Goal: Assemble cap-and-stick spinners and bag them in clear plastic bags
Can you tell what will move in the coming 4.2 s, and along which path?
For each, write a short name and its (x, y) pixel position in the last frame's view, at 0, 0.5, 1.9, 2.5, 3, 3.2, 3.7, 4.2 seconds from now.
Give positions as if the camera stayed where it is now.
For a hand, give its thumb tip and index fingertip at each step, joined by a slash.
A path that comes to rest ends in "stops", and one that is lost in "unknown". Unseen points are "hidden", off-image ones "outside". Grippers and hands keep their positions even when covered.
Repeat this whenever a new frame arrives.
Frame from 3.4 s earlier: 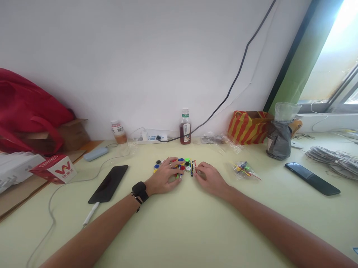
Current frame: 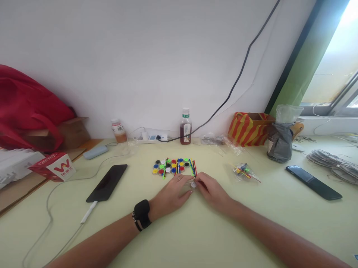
white plastic stick: (191, 181) (191, 184) (193, 189) (193, 190) (193, 190) (189, 187) (204, 178) hidden
left hand: (190, 192)/(196, 181) (194, 189)/(195, 188) (190, 191)/(192, 178) (186, 183)/(191, 177) (186, 181)/(190, 176) (182, 176)/(184, 168) (185, 183)/(187, 170) (186, 186)/(189, 173)
right hand: (198, 182)/(199, 187) (198, 186)/(198, 190) (201, 184)/(201, 174) (200, 192)/(196, 187) (197, 202)/(189, 191) (197, 204)/(189, 196) (207, 184)/(207, 185) (217, 175)/(214, 171)

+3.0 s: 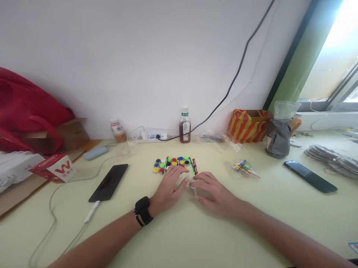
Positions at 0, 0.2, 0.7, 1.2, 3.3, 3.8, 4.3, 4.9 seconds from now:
white plastic stick: (194, 187) (190, 184) (204, 175) hidden (221, 166) stops
white round cap: (192, 183) hidden hidden hidden (221, 166) stops
red plastic stick: (195, 166) (195, 166) (195, 166) (195, 166) (195, 166) (199, 168) (205, 175) (203, 174)
red round cap: hidden hidden hidden (185, 169) (195, 182) stops
left hand: (186, 179)/(190, 173) (183, 174)/(184, 166) (185, 180)/(187, 168) (187, 184)/(189, 171) unknown
right hand: (198, 198)/(190, 189) (198, 201)/(190, 193) (207, 181)/(207, 182) (217, 172)/(214, 168) (205, 184)/(198, 174) (205, 184)/(199, 175) (209, 177)/(206, 180) (209, 175)/(209, 179)

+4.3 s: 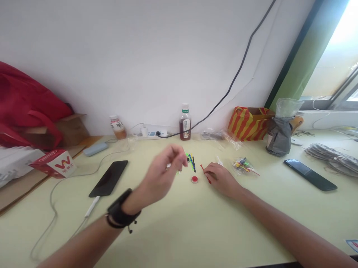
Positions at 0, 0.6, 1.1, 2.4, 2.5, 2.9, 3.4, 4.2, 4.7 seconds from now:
red plastic stick: (205, 173) (202, 172) (200, 174) (194, 184) (194, 184) (192, 185) (197, 184) (192, 185) (194, 187)
right hand: (208, 175)/(205, 178) (209, 173)/(209, 177) (207, 174)/(204, 177) (199, 183)/(200, 184) (199, 183)/(201, 184) (199, 184)/(201, 187) (201, 185)/(201, 188) (200, 182)/(202, 184) (201, 191)/(193, 185)

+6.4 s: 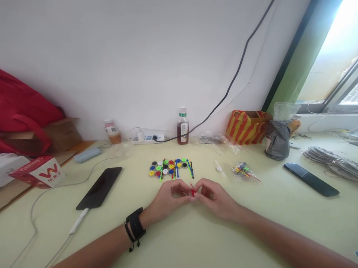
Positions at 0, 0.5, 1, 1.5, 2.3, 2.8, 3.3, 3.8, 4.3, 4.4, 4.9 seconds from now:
red plastic stick: (193, 191) (206, 181) (215, 171) stops
red round cap: (194, 193) (208, 182) (215, 171) stops
black plastic stick: (192, 170) (192, 170) (192, 170) (192, 170) (199, 181) (204, 186) (189, 193) (185, 193) (187, 194) (187, 195) (192, 200)
black round cap: (185, 165) (185, 165) (185, 165) (186, 176) (189, 198) (186, 195) (188, 191) (189, 190) (189, 192) (188, 192) (191, 198)
left hand: (196, 200)/(192, 196) (185, 193)/(189, 190) (182, 189)/(187, 173) (188, 184)/(191, 168) (188, 203)/(193, 198) (190, 202)/(190, 196) (194, 203)/(194, 190) (190, 195)/(194, 190) (189, 198)/(194, 192) (189, 198)/(194, 192) (191, 202)/(193, 199)
right hand: (195, 195)/(196, 197) (211, 185)/(211, 187) (201, 191)/(196, 186) (198, 195)/(193, 187) (205, 184)/(203, 189) (208, 182)/(206, 187) (198, 193)/(192, 195) (197, 193)/(194, 193) (201, 187)/(195, 185) stops

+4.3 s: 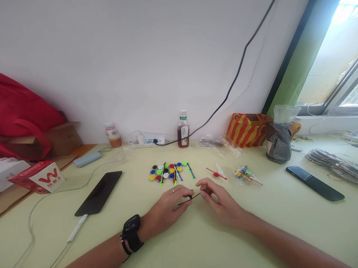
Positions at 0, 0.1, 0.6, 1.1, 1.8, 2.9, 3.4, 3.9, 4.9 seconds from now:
black plastic stick: (189, 199) (189, 200) (194, 206) (194, 199) (195, 197) (214, 181) (218, 181) stops
black round cap: (190, 197) (190, 197) (193, 203) (192, 197) (192, 197) hidden (217, 181) stops
blue plastic stick: (191, 170) (191, 170) (191, 170) (191, 170) (191, 170) (191, 170) (191, 170) (191, 170) (199, 170)
left hand: (191, 203)/(196, 197) (190, 203)/(195, 197) (193, 208)/(195, 204) (192, 199)/(191, 194) (190, 200)/(189, 195) (185, 202)/(187, 179) (185, 200)/(187, 178) (188, 202)/(188, 176) (189, 212)/(197, 190)
right hand: (202, 192)/(197, 190) (202, 193)/(197, 190) (203, 193)/(196, 190) (202, 199)/(198, 192) (198, 204)/(196, 201) (214, 183)/(212, 182) (195, 209)/(187, 192) (194, 204)/(190, 183) (198, 199)/(192, 184)

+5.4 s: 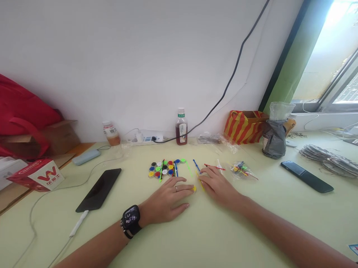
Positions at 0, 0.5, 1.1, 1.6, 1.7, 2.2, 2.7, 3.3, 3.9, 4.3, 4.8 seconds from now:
yellow plastic stick: (201, 185) (201, 188) (193, 187) (190, 186) (191, 187) (195, 186) (194, 184) (193, 185) (191, 188) (193, 189) (188, 193)
left hand: (186, 204)/(197, 195) (186, 201)/(197, 194) (184, 189)/(187, 190) (183, 188)/(190, 184) (184, 191)/(191, 185) (187, 204)/(198, 192) (188, 203)/(199, 190) (188, 203)/(197, 182) (188, 198)/(193, 179) (189, 206)/(196, 197) (184, 183)/(195, 182)
right hand: (205, 182)/(199, 184) (204, 184)/(202, 189) (201, 189)/(193, 182) (200, 181)/(198, 179) (200, 182)/(199, 180) (200, 183)/(198, 181) (198, 181)/(197, 180) (200, 184)/(197, 178) (200, 187)/(199, 184) (200, 190)/(193, 187) (201, 188)/(193, 191)

